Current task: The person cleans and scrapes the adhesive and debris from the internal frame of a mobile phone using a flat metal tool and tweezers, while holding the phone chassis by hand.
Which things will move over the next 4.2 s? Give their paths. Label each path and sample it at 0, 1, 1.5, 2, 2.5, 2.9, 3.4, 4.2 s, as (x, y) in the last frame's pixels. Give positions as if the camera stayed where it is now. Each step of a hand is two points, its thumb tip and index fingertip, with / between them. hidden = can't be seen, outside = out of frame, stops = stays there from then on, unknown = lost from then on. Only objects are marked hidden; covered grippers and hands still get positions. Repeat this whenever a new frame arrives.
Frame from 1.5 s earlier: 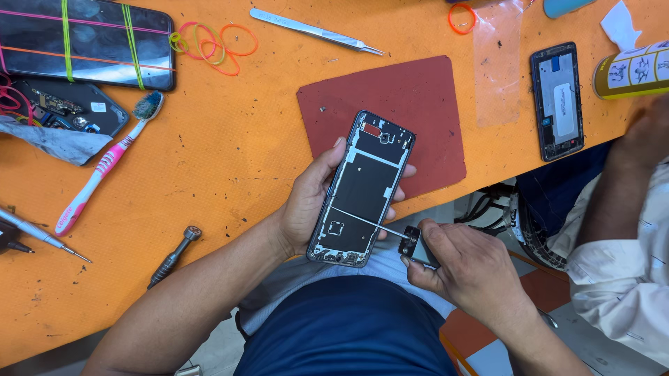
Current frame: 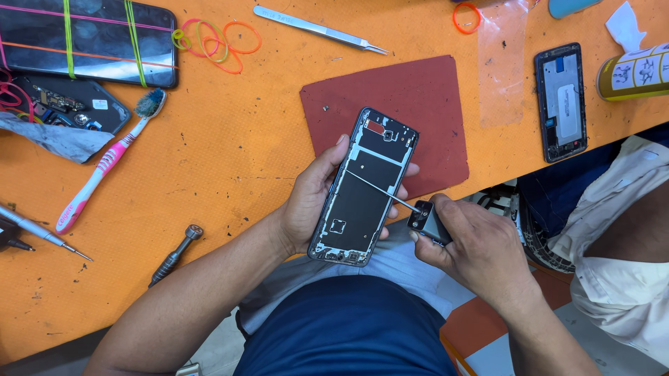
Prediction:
grey electric glue remover with thin metal rod: (431, 225) (429, 228) (427, 231) (422, 239) (419, 247) (418, 248) (417, 251) (417, 254)
right hand: (414, 242)/(439, 203) (413, 245)/(436, 210) (411, 247)/(434, 214) (408, 254)/(428, 221) (405, 264)/(422, 230) (404, 267)/(422, 232) (403, 269)/(422, 237) (403, 274)/(420, 237)

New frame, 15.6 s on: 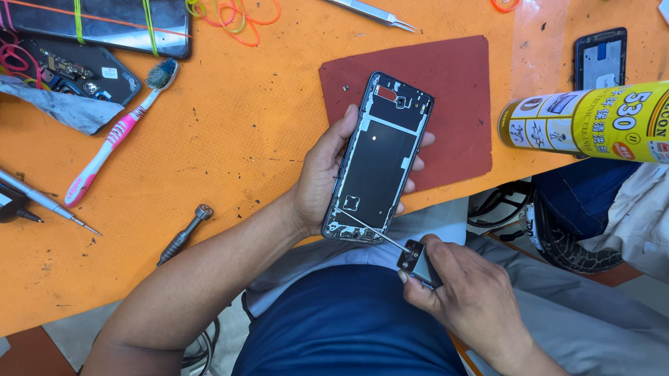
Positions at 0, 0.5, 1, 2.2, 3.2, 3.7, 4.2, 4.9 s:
black phone chassis with silver trim: (377, 159) (381, 164) (381, 165) (377, 172) (382, 179) (375, 195) (360, 202) (365, 194)
grey electric glue remover with thin metal rod: (420, 265) (431, 240) (423, 247) (468, 124) (471, 123) (472, 128) stops
left hand: (344, 105)/(419, 123) (352, 111)/(421, 128) (354, 110)/(424, 128) (351, 114)/(420, 138) (365, 122)/(429, 150) (375, 141)/(419, 183) (375, 133)/(417, 176) (364, 121)/(401, 162)
right hand: (404, 280)/(426, 242) (412, 254)/(442, 219) (408, 263)/(431, 228) (445, 130)/(490, 103) (487, 104)/(478, 89) (402, 151)/(405, 135) (366, 200)/(374, 157) (368, 197)/(356, 177)

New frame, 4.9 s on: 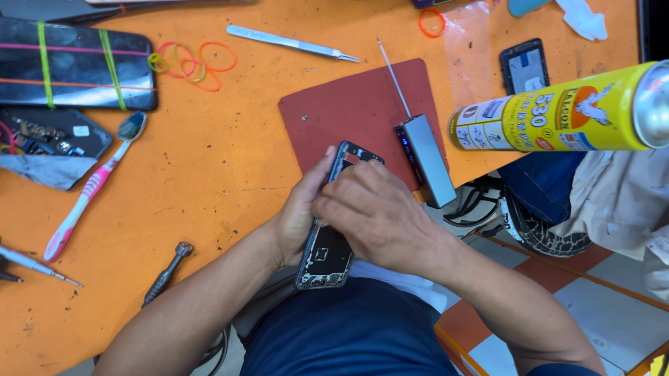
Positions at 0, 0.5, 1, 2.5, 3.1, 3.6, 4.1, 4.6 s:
black phone chassis with silver trim: (337, 217) (334, 217) (338, 214) (330, 218) (342, 212) (339, 215) (353, 228) (356, 216)
grey electric glue remover with thin metal rod: (423, 157) (417, 143) (513, 271) (576, 86) stops
silver metal tweezers: (293, 43) (293, 43) (293, 43) (293, 43) (293, 43) (293, 43) (293, 44) (450, 115)
yellow Falcon 530 spray can: (565, 115) (565, 115) (565, 115) (585, 6) (535, 11) stops
left hand: (325, 149)/(366, 183) (314, 146)/(383, 176) (317, 145)/(383, 175) (303, 153)/(375, 175) (328, 162)/(357, 194) (326, 160)/(376, 186) (333, 166)/(402, 198) (336, 168)/(398, 197)
right hand: (336, 221)/(320, 205) (392, 163)/(429, 135) (497, 272)/(504, 262) outside (321, 244)/(312, 221) (367, 165)/(373, 162) (318, 55)/(327, 44) (416, 106)/(408, 103)

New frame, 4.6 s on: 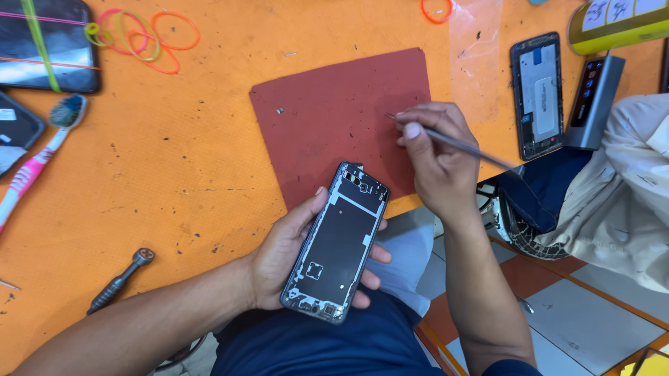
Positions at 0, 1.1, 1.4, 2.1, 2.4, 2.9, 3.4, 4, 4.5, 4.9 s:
silver metal tweezers: (452, 142) (410, 202) (415, 203) (417, 176) (424, 159) (346, 150) (325, 170) (340, 152) (396, 128) (483, 79)
left hand: (316, 186)/(384, 222) (311, 185)/(374, 209) (311, 186)/(374, 207) (310, 186)/(371, 210) (308, 187)/(371, 210) (309, 189)/(369, 216) (311, 190)/(370, 223) (311, 191)/(370, 224) (309, 190)/(371, 218) (310, 194)/(369, 217)
right hand: (413, 122)/(403, 116) (368, 182)/(384, 188) (370, 181)/(385, 185) (375, 172)/(387, 167) (391, 158)/(399, 153) (342, 170)/(350, 157) (348, 176)/(356, 160) (347, 167)/(342, 154) (370, 170)/(373, 177) (439, 90)/(416, 124)

